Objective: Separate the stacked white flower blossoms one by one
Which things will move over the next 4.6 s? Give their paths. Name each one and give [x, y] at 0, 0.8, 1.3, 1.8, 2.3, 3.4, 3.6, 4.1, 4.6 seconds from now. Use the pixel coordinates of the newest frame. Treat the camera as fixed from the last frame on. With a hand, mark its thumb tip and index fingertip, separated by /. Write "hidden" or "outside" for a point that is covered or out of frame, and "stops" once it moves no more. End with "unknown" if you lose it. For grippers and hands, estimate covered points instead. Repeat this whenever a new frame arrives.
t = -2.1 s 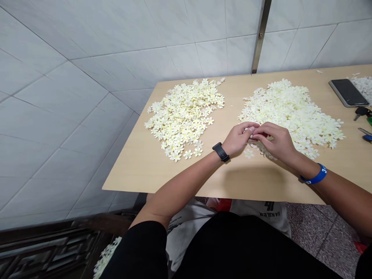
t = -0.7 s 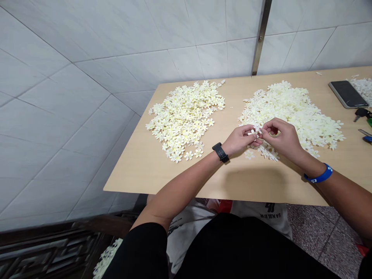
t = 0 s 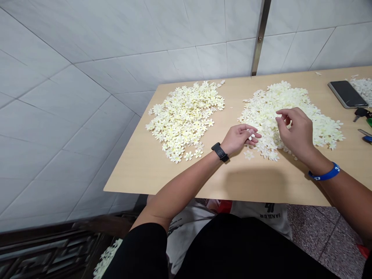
left hand: [256, 129]/[257, 133] [258, 130]/[256, 135] [259, 131]/[257, 136] [257, 131]/[257, 136] [262, 132]/[260, 133] [254, 128]/[255, 130] [259, 128]/[256, 131] [261, 125]/[256, 135] [261, 130]/[265, 127]
right hand: [278, 118]/[274, 117] [256, 136]/[254, 139] [258, 136]/[255, 140] [256, 137]/[254, 140] [260, 134]/[259, 137] [273, 124]/[272, 120] [264, 129]/[261, 132] [256, 137]/[256, 139] [261, 133]/[260, 134]

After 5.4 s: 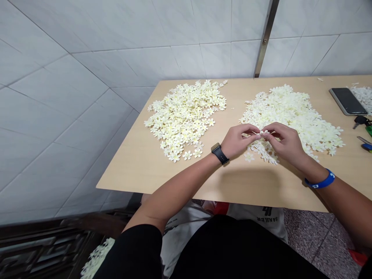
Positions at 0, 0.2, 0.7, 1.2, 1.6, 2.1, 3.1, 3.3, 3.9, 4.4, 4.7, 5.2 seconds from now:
stack of white flower blossoms: [262, 134] [260, 135] [255, 131] [258, 134] [259, 133] [254, 130] [258, 132] [259, 132] [256, 132] [256, 131] [259, 134] [259, 133]
left hand: [261, 136]/[260, 135] [259, 133]/[259, 135] [255, 129]/[255, 133] [259, 131]/[258, 135] [260, 132]/[257, 136] [258, 128]/[254, 132] [261, 130]/[257, 135] [262, 130]/[258, 135] [261, 129]/[255, 134] [258, 129]/[256, 133] [264, 131]/[259, 136] [264, 130]/[258, 134]

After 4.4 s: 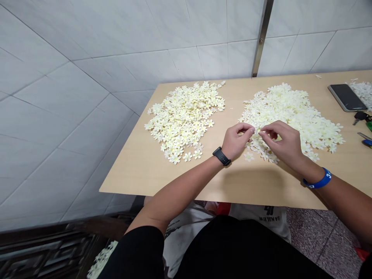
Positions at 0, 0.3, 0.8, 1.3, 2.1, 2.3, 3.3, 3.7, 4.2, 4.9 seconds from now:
stack of white flower blossoms: [255, 131] [258, 134] [258, 132] [257, 132] [258, 132] [258, 132] [249, 133] [259, 135] [246, 127] [255, 134]
left hand: [257, 129]/[254, 133] [262, 131]/[258, 135] [262, 130]/[257, 134] [262, 130]/[256, 135] [263, 131]/[257, 135] [263, 131]/[256, 135] [250, 127]/[245, 128] [261, 134]/[257, 138] [245, 125]/[248, 126] [259, 134]/[255, 135]
right hand: [261, 132]/[262, 134] [258, 135]/[259, 136] [260, 134]/[257, 135] [260, 133]/[257, 134] [259, 134]/[257, 136] [261, 133]/[257, 136] [270, 127]/[268, 133] [262, 133]/[260, 137] [274, 124]/[273, 119] [257, 136]/[259, 139]

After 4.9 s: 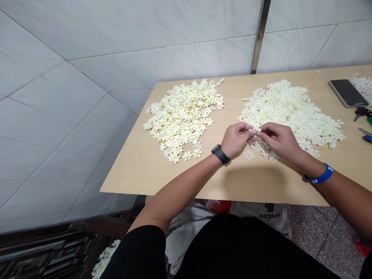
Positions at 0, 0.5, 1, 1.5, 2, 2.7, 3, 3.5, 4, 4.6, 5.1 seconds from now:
left hand: [259, 131]/[254, 133] [255, 128]/[252, 128] [258, 130]/[255, 135] [259, 129]/[254, 134] [256, 132]/[256, 134] [261, 131]/[258, 135] [259, 131]/[257, 133] [258, 131]/[256, 133] [257, 130]/[257, 132] [257, 126]/[253, 131] [256, 122]/[251, 128]
right hand: [257, 134]/[259, 136] [259, 133]/[260, 136] [259, 132]/[260, 138] [257, 133]/[259, 137] [259, 133]/[260, 133] [259, 132]/[259, 133] [260, 132]/[259, 133] [261, 132]/[256, 129] [261, 132]/[256, 129] [271, 129]/[262, 133] [264, 128]/[264, 132]

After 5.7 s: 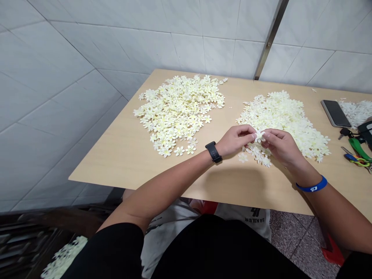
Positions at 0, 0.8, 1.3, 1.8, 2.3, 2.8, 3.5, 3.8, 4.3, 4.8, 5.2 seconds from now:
stack of white flower blossoms: [259, 136] [261, 135] [254, 132] [258, 136] [252, 133] [254, 133] [259, 133] [257, 136] [256, 134] [254, 133] [252, 130]
left hand: [262, 137]/[255, 140] [263, 137]/[258, 139] [251, 133]/[252, 135] [256, 136]/[257, 141] [250, 133]/[249, 138] [254, 132]/[250, 136] [257, 136]/[256, 134] [256, 136]/[254, 140] [256, 135]/[255, 139] [253, 133]/[252, 137] [250, 131]/[250, 134]
right hand: [262, 135]/[261, 141] [264, 132]/[265, 140] [264, 131]/[267, 132] [260, 137]/[260, 137] [266, 134]/[266, 138] [266, 132]/[267, 137] [263, 135]/[261, 130] [260, 136]/[260, 136] [257, 138]/[256, 137] [264, 133]/[262, 135] [271, 129]/[268, 130]

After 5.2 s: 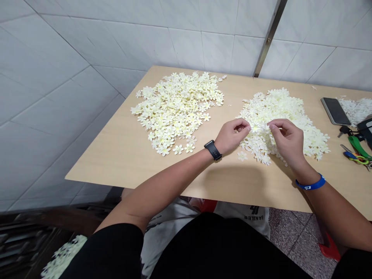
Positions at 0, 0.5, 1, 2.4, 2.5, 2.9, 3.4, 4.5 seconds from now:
stack of white flower blossoms: [251, 128] [255, 132] [257, 134] [251, 129] [251, 128] [257, 132] [252, 129] [256, 134]
left hand: [250, 129]/[249, 132] [256, 131]/[254, 135] [259, 134]/[256, 139] [251, 130]/[250, 133] [251, 130]/[249, 133] [258, 132]/[255, 136] [252, 130]/[251, 133] [258, 134]/[256, 138]
right hand: [271, 127]/[268, 128] [261, 133]/[259, 134] [256, 138]/[257, 139] [274, 127]/[273, 126] [274, 127]/[275, 123] [260, 133]/[260, 139] [269, 129]/[269, 130] [260, 135]/[256, 138]

